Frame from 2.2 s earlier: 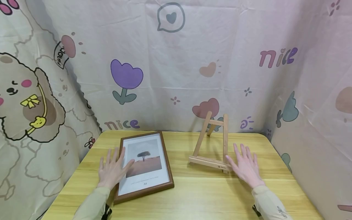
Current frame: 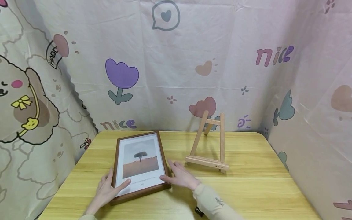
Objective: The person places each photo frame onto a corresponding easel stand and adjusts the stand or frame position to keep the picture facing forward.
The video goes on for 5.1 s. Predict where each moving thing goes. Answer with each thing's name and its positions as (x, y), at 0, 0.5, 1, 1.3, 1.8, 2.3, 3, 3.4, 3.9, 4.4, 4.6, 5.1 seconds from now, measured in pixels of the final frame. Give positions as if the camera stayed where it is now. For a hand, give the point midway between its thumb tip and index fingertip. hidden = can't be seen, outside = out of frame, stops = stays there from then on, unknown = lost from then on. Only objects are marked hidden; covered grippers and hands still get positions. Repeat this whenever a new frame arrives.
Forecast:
brown photo frame with tree picture: (140, 165) (140, 165) (140, 165) (141, 165) (141, 165) (140, 165) (140, 163) (140, 161) (140, 159) (140, 158) (139, 156) (139, 154)
left hand: (114, 176) (114, 182) (113, 185) (113, 187) (113, 187) (113, 187) (112, 186) (113, 185) (113, 183) (114, 182) (113, 182) (115, 180)
right hand: (161, 170) (160, 176) (159, 177) (159, 177) (160, 177) (160, 177) (160, 176) (159, 175) (159, 174) (160, 172) stops

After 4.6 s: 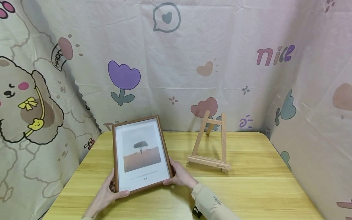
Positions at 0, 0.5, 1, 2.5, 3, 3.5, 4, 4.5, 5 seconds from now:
brown photo frame with tree picture: (141, 156) (142, 153) (141, 150) (148, 142) (154, 139) (160, 138) (166, 136) (173, 134) (180, 132)
left hand: (116, 181) (117, 179) (115, 177) (122, 171) (128, 168) (135, 166) (141, 164) (147, 160) (154, 157)
right hand: (162, 171) (163, 169) (163, 167) (171, 163) (177, 162) (183, 163) (190, 162) (196, 162) (203, 161)

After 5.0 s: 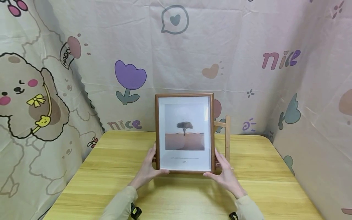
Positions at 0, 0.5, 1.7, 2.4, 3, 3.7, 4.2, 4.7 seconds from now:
brown photo frame with tree picture: (185, 133) (192, 132) (209, 126) (216, 125) (218, 127) stops
left hand: (158, 158) (165, 155) (181, 145) (187, 144) (190, 144) stops
right hand: (207, 162) (214, 163) (230, 157) (235, 158) stops

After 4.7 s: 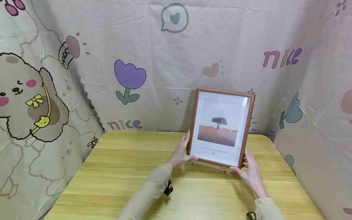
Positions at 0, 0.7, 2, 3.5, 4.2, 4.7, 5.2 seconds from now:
left hand: (191, 145) (191, 145) (191, 145) (189, 150) (189, 150) (187, 150) (185, 150)

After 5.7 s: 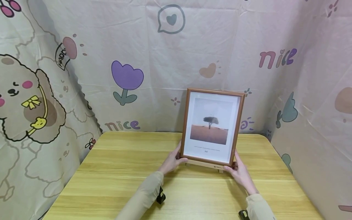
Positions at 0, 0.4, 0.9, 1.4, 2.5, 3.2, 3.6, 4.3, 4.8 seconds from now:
brown photo frame with tree picture: (210, 128) (209, 128) (207, 127) (204, 127) (198, 126) (195, 126) (194, 125) (191, 125) (189, 125)
small wooden easel stand: (205, 164) (204, 164) (202, 165) (200, 164) (195, 163) (193, 163) (191, 163) (189, 163) (188, 162)
left hand: (181, 150) (179, 150) (178, 151) (175, 151) (170, 151) (167, 152) (166, 152) (163, 152) (162, 152)
right hand: (228, 159) (227, 159) (225, 159) (222, 157) (217, 156) (214, 155) (212, 155) (210, 154) (208, 153)

